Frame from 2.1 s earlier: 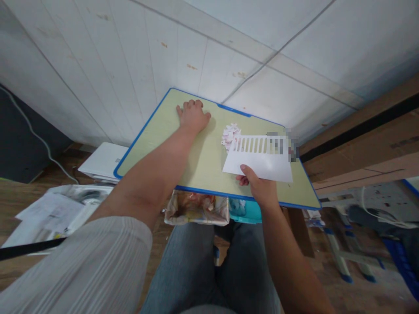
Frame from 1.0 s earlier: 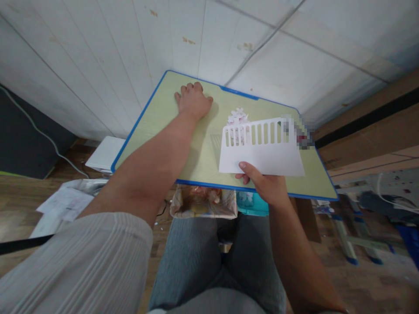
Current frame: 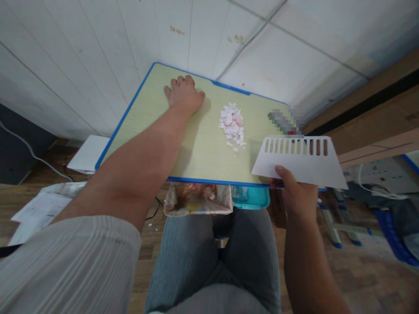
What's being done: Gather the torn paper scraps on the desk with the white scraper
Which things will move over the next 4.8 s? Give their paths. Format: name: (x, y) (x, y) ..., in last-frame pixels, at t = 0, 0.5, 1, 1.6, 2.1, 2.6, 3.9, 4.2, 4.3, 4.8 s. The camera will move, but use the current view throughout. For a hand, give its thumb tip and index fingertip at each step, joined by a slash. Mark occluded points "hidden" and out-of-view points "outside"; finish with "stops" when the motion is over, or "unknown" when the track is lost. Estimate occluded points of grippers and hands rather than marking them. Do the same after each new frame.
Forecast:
white slotted plastic scraper: (298, 161) (278, 160) (277, 161) (281, 159) (273, 160) (271, 159) (263, 156) (298, 152) (296, 150) (276, 152)
left hand: (213, 85)/(193, 83) (215, 84)/(194, 84) (219, 91)/(198, 83) (221, 92)/(202, 90) (211, 91)/(198, 81) (203, 93)/(196, 83) (200, 94)/(196, 83) (202, 92)/(195, 82) (199, 94)/(193, 84) (210, 93)/(195, 82)
right hand: (274, 165)/(280, 169) (256, 167)/(259, 181) (254, 167)/(258, 178) (256, 164)/(260, 171) (248, 168)/(251, 183) (248, 168)/(249, 185) (241, 166)/(244, 184) (273, 159)/(276, 166) (271, 154)/(274, 160) (254, 157)/(254, 173)

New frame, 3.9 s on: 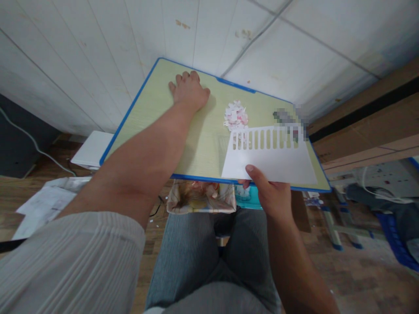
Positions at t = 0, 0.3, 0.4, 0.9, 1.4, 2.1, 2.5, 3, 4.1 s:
white slotted plastic scraper: (268, 155) (304, 153) (302, 150) (281, 151) (281, 151) (282, 146) (274, 148) (273, 147) (279, 146)
left hand: (205, 91)/(201, 80) (207, 89)/(200, 78) (204, 91)/(198, 81) (215, 90)/(200, 79) (201, 94)/(197, 90) (189, 104)/(185, 98) (185, 107)/(181, 99) (185, 104)/(179, 98) (187, 104)/(181, 99)
right hand: (246, 165)/(248, 183) (278, 158)/(282, 166) (276, 154)/(279, 159) (258, 157)/(258, 172) (261, 159)/(259, 168) (263, 152)/(261, 166) (260, 152)/(253, 170) (261, 154)/(255, 170) (263, 149)/(256, 165)

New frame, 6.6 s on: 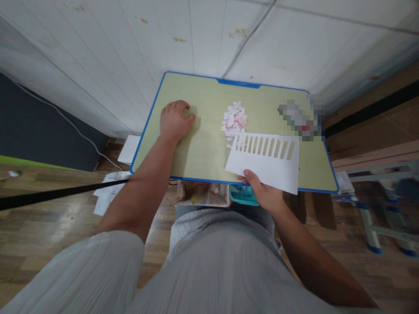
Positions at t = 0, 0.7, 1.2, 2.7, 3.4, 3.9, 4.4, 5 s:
white slotted plastic scraper: (264, 160) (266, 158) (255, 163) (256, 163) (279, 137) (276, 148) (281, 149) (283, 148)
right hand: (243, 169)/(245, 182) (242, 167)/(246, 184) (235, 175)/(239, 188) (234, 176)/(238, 189) (257, 146)/(256, 160) (257, 157)/(261, 173) (260, 159)/(261, 175) (261, 158)/(261, 174)

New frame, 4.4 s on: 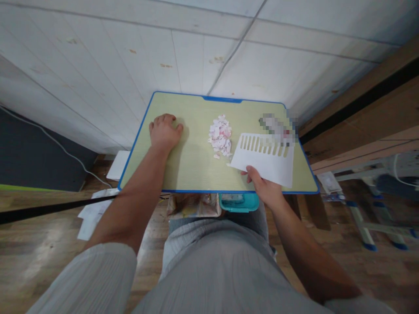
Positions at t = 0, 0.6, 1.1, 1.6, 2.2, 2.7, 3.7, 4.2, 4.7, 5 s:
white slotted plastic scraper: (264, 157) (266, 156) (269, 160) (266, 164) (264, 155) (264, 156) (244, 169) (257, 154) (241, 153) (241, 163)
left hand: (181, 126)/(178, 119) (180, 126)/(178, 120) (185, 120)/(177, 119) (180, 126)/(176, 120) (186, 119)/(177, 119) (184, 120)/(177, 119) (187, 120)/(178, 120) (184, 123)/(180, 119) (186, 122)/(180, 119) (189, 120)/(181, 120)
right hand: (246, 167)/(249, 183) (247, 167)/(249, 182) (253, 172)/(257, 183) (252, 176)/(257, 186) (246, 166)/(248, 180) (245, 168)/(245, 182) (229, 181)/(234, 197) (239, 166)/(240, 178) (225, 165)/(232, 181) (224, 176)/(233, 193)

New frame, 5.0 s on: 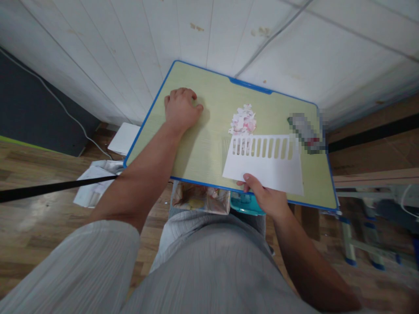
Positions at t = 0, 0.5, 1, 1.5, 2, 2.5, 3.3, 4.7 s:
white slotted plastic scraper: (263, 162) (261, 166) (290, 151) (289, 147) (298, 147) (281, 160) (270, 166) (278, 147)
left hand: (210, 101)/(199, 100) (206, 101)/(197, 99) (202, 105)/(199, 97) (202, 104)/(198, 99) (206, 102)/(198, 98) (202, 103)/(197, 99) (204, 103)/(197, 98) (199, 106)/(197, 99)
right hand: (242, 173)/(246, 192) (240, 180)/(242, 193) (263, 158)/(260, 170) (262, 154)/(259, 164) (271, 153)/(269, 161) (259, 167)/(260, 185) (251, 173)/(249, 187) (255, 155)/(257, 174)

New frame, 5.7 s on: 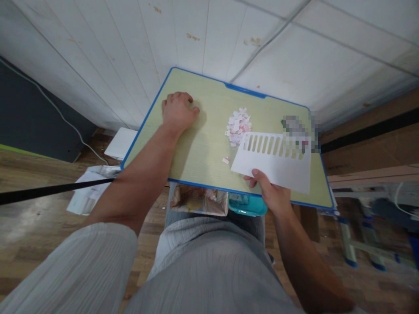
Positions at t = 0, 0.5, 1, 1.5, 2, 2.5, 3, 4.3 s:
white slotted plastic scraper: (273, 160) (275, 168) (269, 173) (272, 183) (276, 175) (276, 171) (269, 177) (298, 139)
left hand: (204, 104)/(194, 102) (197, 107)/(193, 102) (199, 104)/(193, 99) (195, 103)/(192, 98) (196, 105)/(193, 99) (202, 100)/(199, 89) (203, 100)/(199, 89) (201, 100)/(199, 92)
right hand: (252, 168)/(253, 186) (251, 175)/(250, 187) (248, 180)/(248, 191) (249, 186)/(244, 193) (252, 179)/(245, 186) (250, 178)/(245, 185) (245, 184)/(240, 189) (268, 150)/(269, 165)

